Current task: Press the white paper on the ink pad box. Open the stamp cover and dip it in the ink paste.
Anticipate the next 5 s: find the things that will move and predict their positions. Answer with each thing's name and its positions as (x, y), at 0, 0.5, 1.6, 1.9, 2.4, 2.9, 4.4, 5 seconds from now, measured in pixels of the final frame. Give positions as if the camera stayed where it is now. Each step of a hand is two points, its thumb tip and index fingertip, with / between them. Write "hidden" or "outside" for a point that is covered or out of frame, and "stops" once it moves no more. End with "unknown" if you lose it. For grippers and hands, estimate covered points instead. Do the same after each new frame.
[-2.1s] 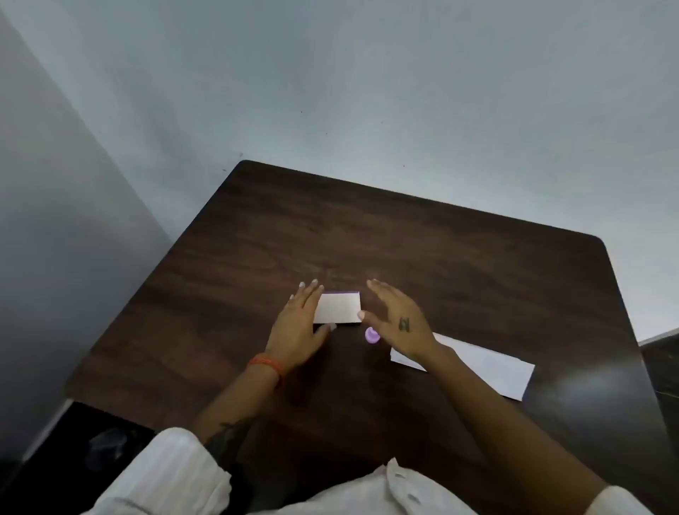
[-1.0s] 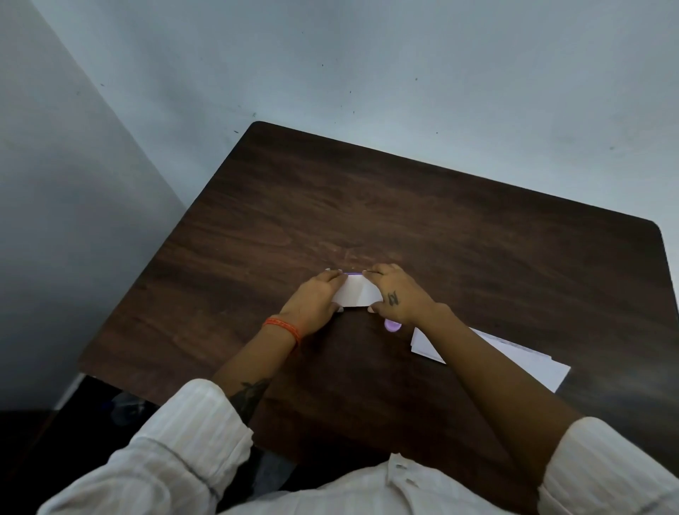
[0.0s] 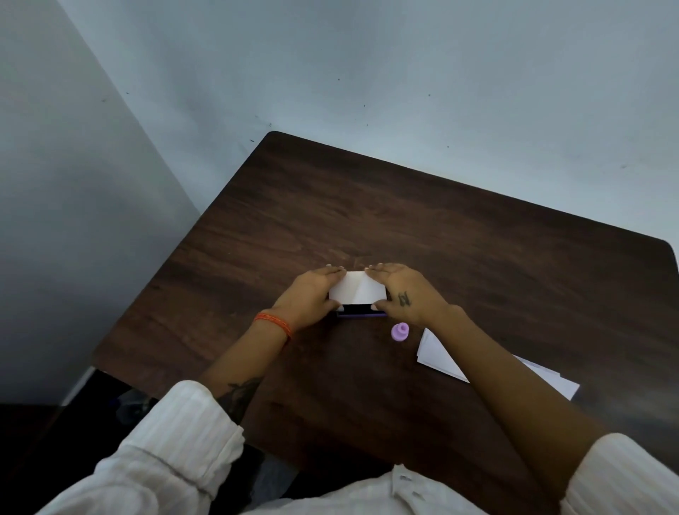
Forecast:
white rectangular ink pad lid: (358, 288) (304, 303) (292, 317) stops
small lilac stamp: (400, 330) (400, 330) (400, 330) (401, 331) (404, 321) (403, 326) (404, 327) (412, 323)
left hand: (339, 304)/(342, 263) (292, 321)/(286, 279) (380, 341)/(378, 300) (394, 353)/(393, 318) (402, 338)/(399, 312) (400, 339)/(397, 318) (400, 339)/(397, 318) (395, 342)/(394, 325)
right hand: (373, 303)/(365, 263) (326, 313)/(312, 275) (396, 311)/(404, 284) (395, 325)/(395, 322) (404, 319)/(400, 314) (400, 327)/(401, 313) (402, 324)/(406, 320) (413, 323)/(411, 312)

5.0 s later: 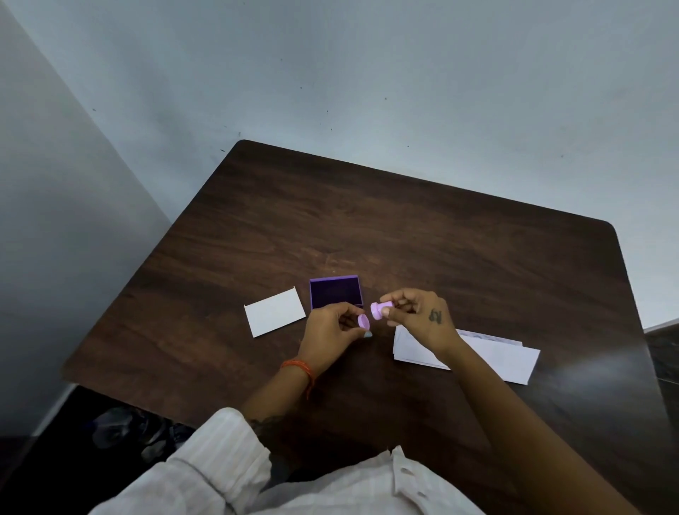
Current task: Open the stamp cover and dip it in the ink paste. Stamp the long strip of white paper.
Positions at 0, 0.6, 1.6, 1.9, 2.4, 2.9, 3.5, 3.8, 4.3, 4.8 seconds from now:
small lilac stamp: (381, 309) (384, 305) (321, 298) (321, 299) (320, 285) (318, 288) (374, 265) (441, 288) (517, 339) (452, 328)
left hand: (367, 329)/(365, 313) (365, 339)/(361, 310) (325, 309)/(313, 271) (326, 308)/(313, 270) (326, 310)/(314, 271) (327, 310)/(314, 272) (333, 308)/(316, 262) (372, 318)/(370, 284) (407, 344)/(421, 330) (407, 340)/(407, 316)
right hand: (381, 309)/(380, 299) (383, 304)/(383, 294) (324, 301)/(317, 286) (323, 307)/(314, 287) (323, 282)/(322, 283) (321, 298)/(317, 279) (376, 268)/(370, 262) (445, 292)/(437, 286) (517, 344)/(511, 337) (452, 334)/(450, 323)

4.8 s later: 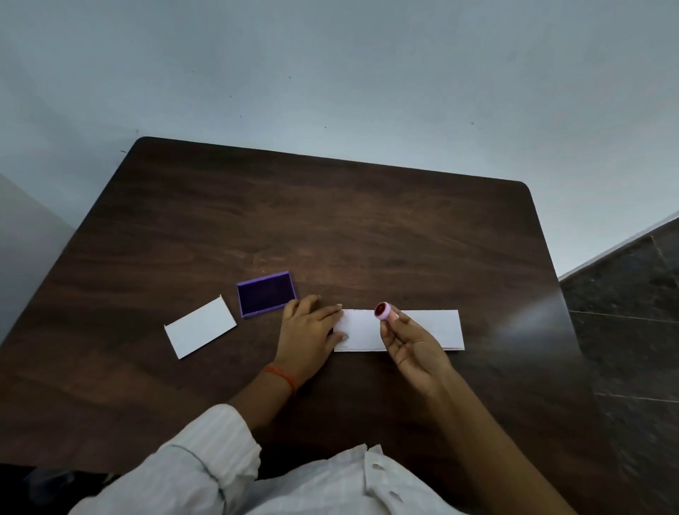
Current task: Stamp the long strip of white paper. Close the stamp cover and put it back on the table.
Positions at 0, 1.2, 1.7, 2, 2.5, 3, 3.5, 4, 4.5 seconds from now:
small lilac stamp: (385, 312) (354, 318) (353, 319) (354, 319) (395, 292) (384, 314) (329, 329) (314, 328) (313, 332)
left hand: (346, 330)/(344, 305) (345, 332)/(342, 306) (344, 331)/(341, 307) (344, 332)/(341, 306) (343, 332)/(343, 305) (310, 342)/(297, 301) (308, 340)/(298, 316) (306, 341)/(303, 321) (305, 342)/(300, 322)
right hand: (386, 318)/(382, 308) (357, 318)/(354, 309) (357, 323)/(354, 314) (358, 323)/(354, 315) (395, 294)/(391, 287) (386, 317)/(376, 312) (333, 331)/(326, 327) (310, 328)/(312, 317) (305, 333)/(307, 320)

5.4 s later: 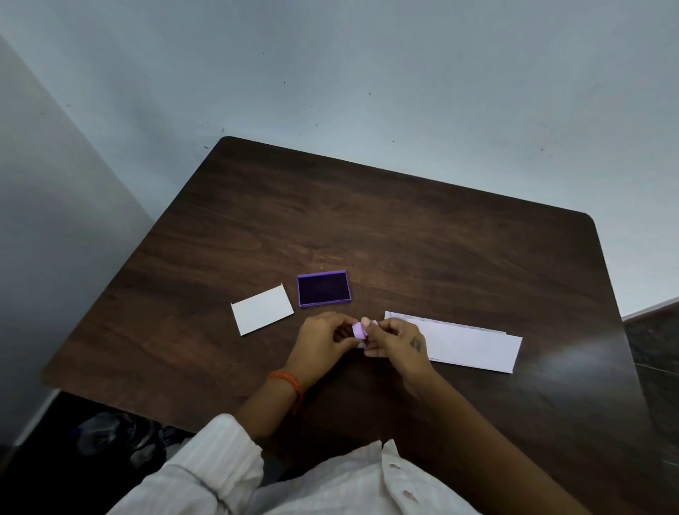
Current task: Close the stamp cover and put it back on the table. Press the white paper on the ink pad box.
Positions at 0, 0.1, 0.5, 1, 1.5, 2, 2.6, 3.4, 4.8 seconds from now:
white rectangular ink pad lid: (262, 310) (262, 310) (262, 310) (262, 310) (262, 310) (262, 310) (266, 307) (291, 291) (324, 290)
left hand: (361, 338)/(360, 319) (362, 338)/(360, 319) (360, 336)/(360, 318) (359, 336)/(359, 318) (353, 339)/(347, 304) (338, 337)/(335, 302) (266, 323)/(251, 283) (278, 307)/(271, 267) (313, 303)/(310, 267)
right hand: (363, 319)/(362, 324) (364, 317)/(362, 326) (363, 320)/(365, 323) (356, 327)/(361, 320) (357, 319)/(359, 313) (349, 315)/(359, 303) (282, 318)/(277, 279) (304, 301)/(295, 263) (338, 300)/(331, 265)

